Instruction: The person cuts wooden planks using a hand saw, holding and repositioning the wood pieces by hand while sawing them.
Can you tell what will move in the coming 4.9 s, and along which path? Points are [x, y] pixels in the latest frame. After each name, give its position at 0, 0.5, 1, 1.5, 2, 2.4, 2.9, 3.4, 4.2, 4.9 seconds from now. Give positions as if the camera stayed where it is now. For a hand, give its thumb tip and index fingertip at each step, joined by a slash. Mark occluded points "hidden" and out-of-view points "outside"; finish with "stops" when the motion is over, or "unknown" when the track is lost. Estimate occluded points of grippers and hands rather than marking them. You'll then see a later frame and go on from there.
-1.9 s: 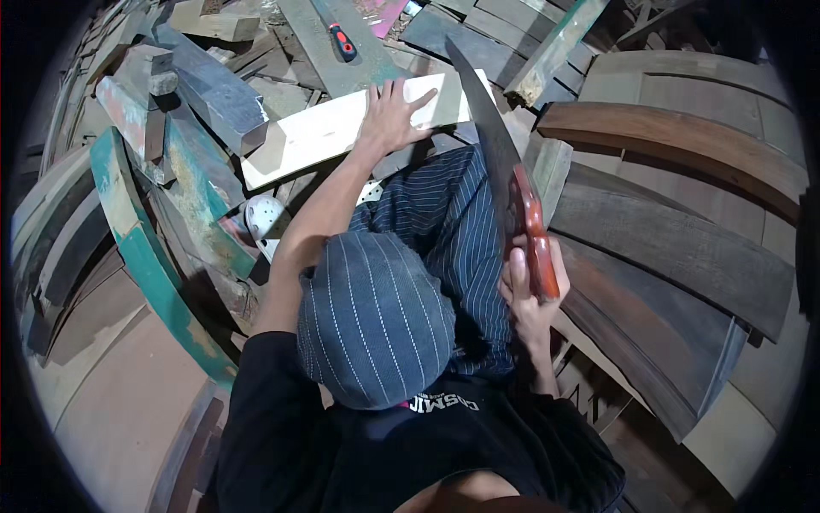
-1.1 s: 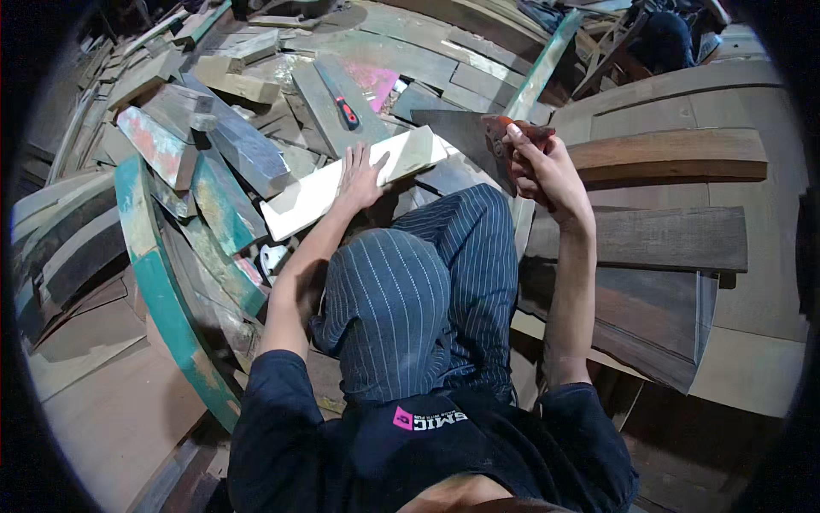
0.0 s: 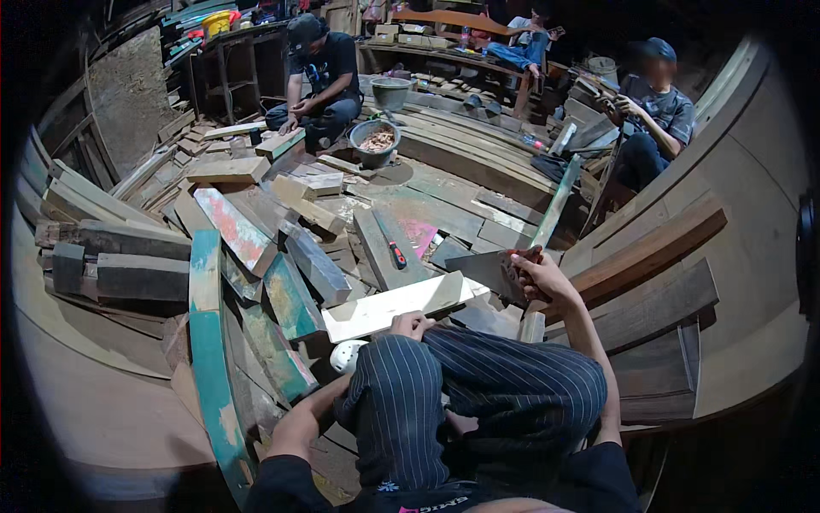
hand saw with red-brown wooden handle: [493, 272] [491, 273] [486, 269] [486, 270] [495, 266] [499, 275] [503, 308] [494, 313] [476, 298] [481, 283]
left hand: [433, 321]/[426, 323] [442, 355]/[435, 352] [451, 331]/[450, 330] [466, 361]/[469, 359] [465, 324]/[466, 317] [473, 332]/[475, 329] [449, 306]/[446, 284] [437, 314]/[438, 282] [422, 311]/[425, 282] [434, 307]/[439, 279]
right hand: [512, 253]/[508, 258] [512, 262]/[505, 261] [503, 256]/[498, 259] [507, 259]/[501, 259] [519, 250]/[512, 253] [519, 265]/[515, 271] [527, 318]/[527, 320] [520, 343]/[523, 344] [506, 321]/[509, 324] [506, 298]/[506, 297]

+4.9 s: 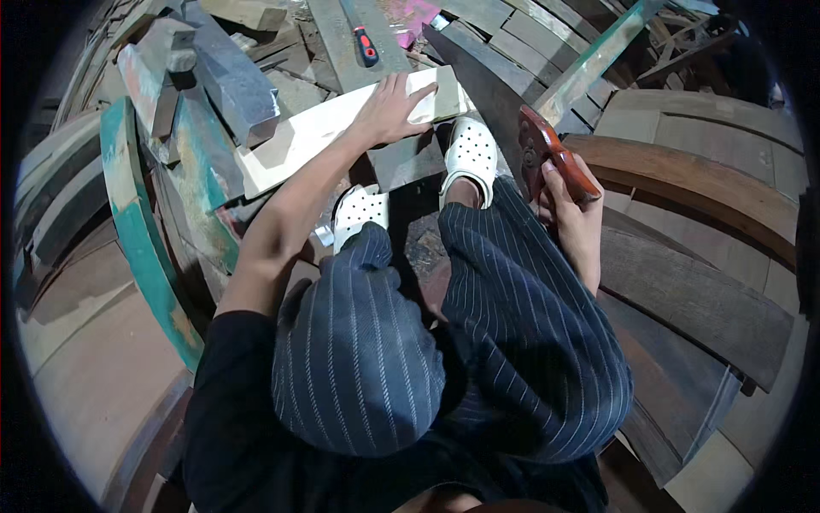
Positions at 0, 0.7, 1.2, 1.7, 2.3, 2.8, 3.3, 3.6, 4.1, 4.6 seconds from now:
hand saw with red-brown wooden handle: [502, 109] [499, 105] [491, 98] [471, 89] [474, 113] [447, 118] [447, 118] [447, 118] [449, 112] [450, 108]
pale white wooden plank: [348, 124] [345, 126] [345, 122] [355, 101] [371, 107] [359, 112] [377, 102] [376, 102] [362, 119] [354, 118]
left hand: [425, 125]/[436, 84] [387, 133]/[392, 98] [384, 125]/[386, 90] [343, 139]/[353, 107] [305, 147]/[322, 114] [367, 128]/[369, 89] [381, 106]/[398, 89] [398, 107]/[413, 93] [394, 139]/[390, 97] [384, 130]/[387, 88]
right hand: [543, 165]/[543, 159] [528, 143]/[525, 139] [520, 136]/[517, 134] [503, 150]/[506, 139] [500, 221]/[524, 199] [460, 253]/[475, 240] [421, 304]/[437, 287] [416, 334]/[418, 320] [502, 208]/[515, 197] [469, 223]/[482, 218]

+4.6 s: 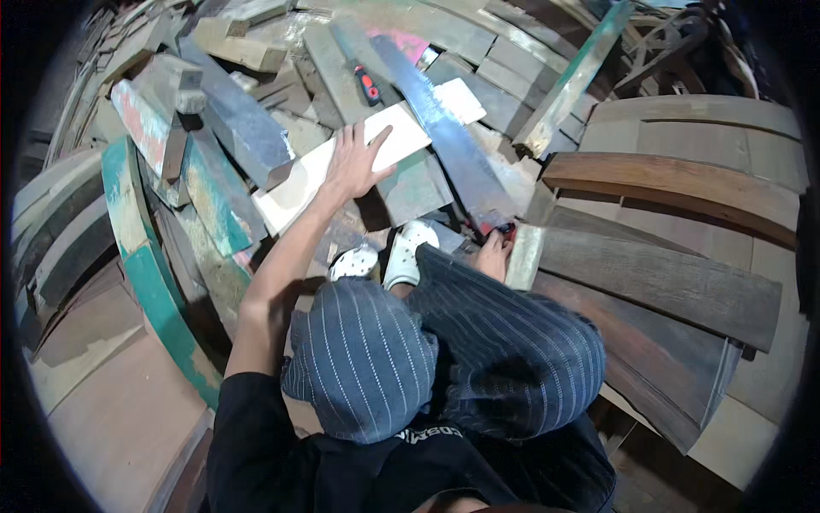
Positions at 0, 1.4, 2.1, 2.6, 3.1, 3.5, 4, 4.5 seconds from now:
hand saw with red-brown wooden handle: [448, 139] [503, 176] [513, 164] [548, 212] [546, 209] [538, 212] [506, 165] [509, 203]
pale white wooden plank: [361, 154] [368, 146] [359, 154] [381, 159] [385, 163] [387, 164] [381, 162] [392, 170]
left hand: [391, 164]/[392, 123] [386, 168]/[389, 125] [389, 164]/[391, 124] [388, 186]/[406, 144] [439, 176]/[436, 127] [441, 175]/[440, 128] [430, 169]/[438, 129] [442, 191]/[428, 138]
right hand: [474, 246]/[487, 240] [530, 266]/[536, 258] [555, 224]/[556, 224] [584, 288]/[582, 293] [573, 300]/[579, 301] [561, 302]/[564, 302] [530, 235]/[537, 238] [523, 277]/[533, 278]

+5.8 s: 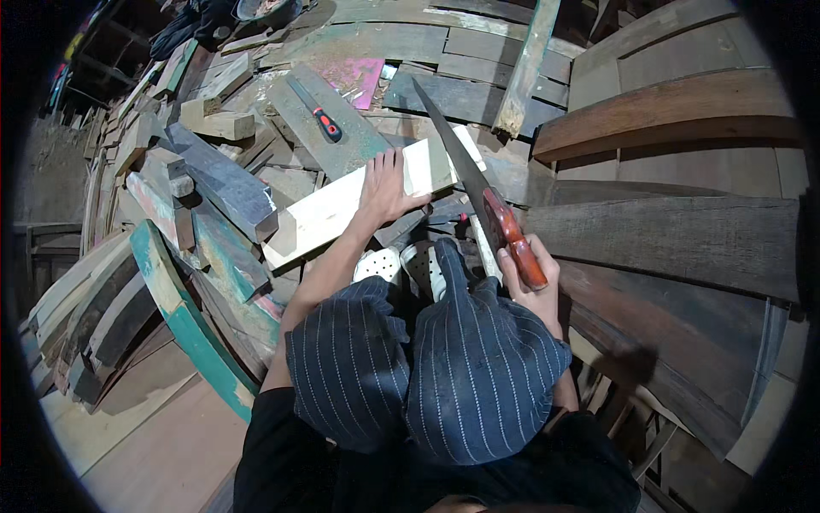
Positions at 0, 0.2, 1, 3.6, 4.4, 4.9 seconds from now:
hand saw with red-brown wooden handle: [474, 182] [473, 174] [482, 173] [455, 180] [467, 176] [468, 177]
right hand: [500, 254]/[509, 256] [503, 231]/[509, 235] [476, 251]/[493, 230] [484, 274]/[497, 266] [492, 261]/[504, 259] [494, 263]/[502, 254]

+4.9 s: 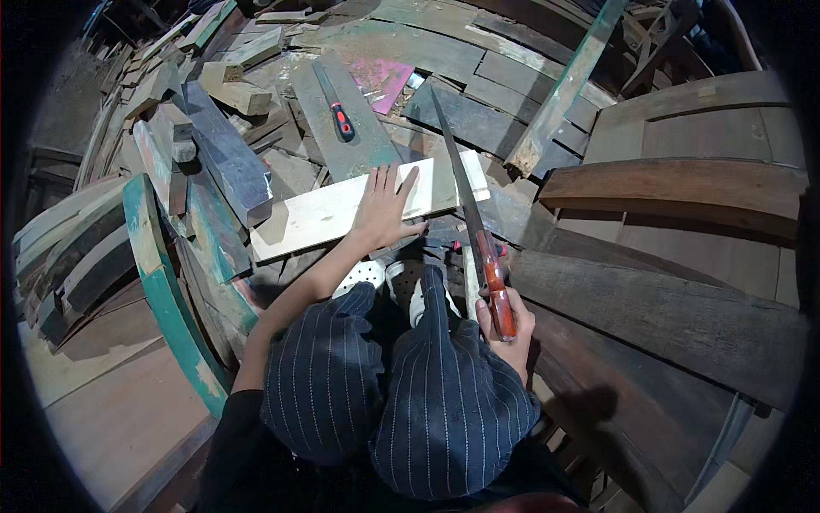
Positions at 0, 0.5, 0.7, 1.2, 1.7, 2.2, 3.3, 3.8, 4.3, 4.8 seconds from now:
hand saw with red-brown wooden handle: [470, 212] [472, 207] [467, 204] [472, 218] [472, 215] [474, 210] [474, 217] [477, 216] [502, 219] [512, 233]
left hand: [423, 223]/[413, 166] [424, 219]/[417, 167] [422, 221]/[415, 169] [421, 216]/[416, 167] [423, 221]/[418, 170] [424, 217]/[420, 167] [426, 224]/[424, 173] [430, 223]/[423, 168] [442, 213]/[413, 185] [431, 199]/[420, 169]
right hand: [478, 302]/[487, 294] [480, 299]/[490, 301] [477, 301]/[487, 301] [489, 311]/[494, 309] [486, 310]/[494, 310] [486, 298]/[496, 301] [486, 302]/[494, 303] [490, 305]/[497, 304] [525, 323]/[532, 324] [529, 349]/[538, 348]

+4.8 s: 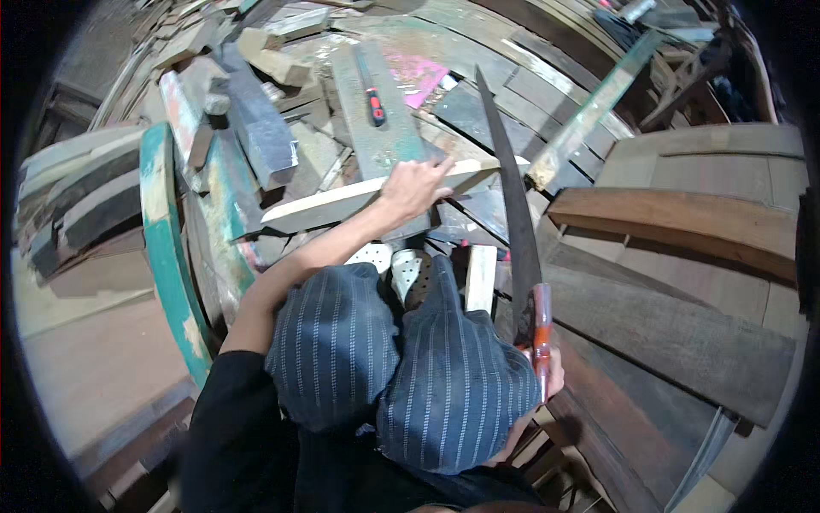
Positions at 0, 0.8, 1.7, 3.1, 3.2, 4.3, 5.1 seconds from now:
hand saw with red-brown wooden handle: [521, 237] [543, 261] [520, 208] [545, 280] [535, 260] [544, 252] [541, 263]
left hand: [449, 195]/[444, 165] [437, 209]/[450, 184] [449, 195]/[456, 170] [440, 207]/[451, 187] [435, 209]/[446, 193] [443, 191]/[444, 160] [449, 201]/[446, 176]
right hand: [522, 349]/[531, 350] [536, 375]/[553, 360] [535, 301]/[540, 304] [554, 383]/[557, 377] [541, 351]/[547, 344] [548, 359]/[554, 349] [551, 383]/[560, 370]

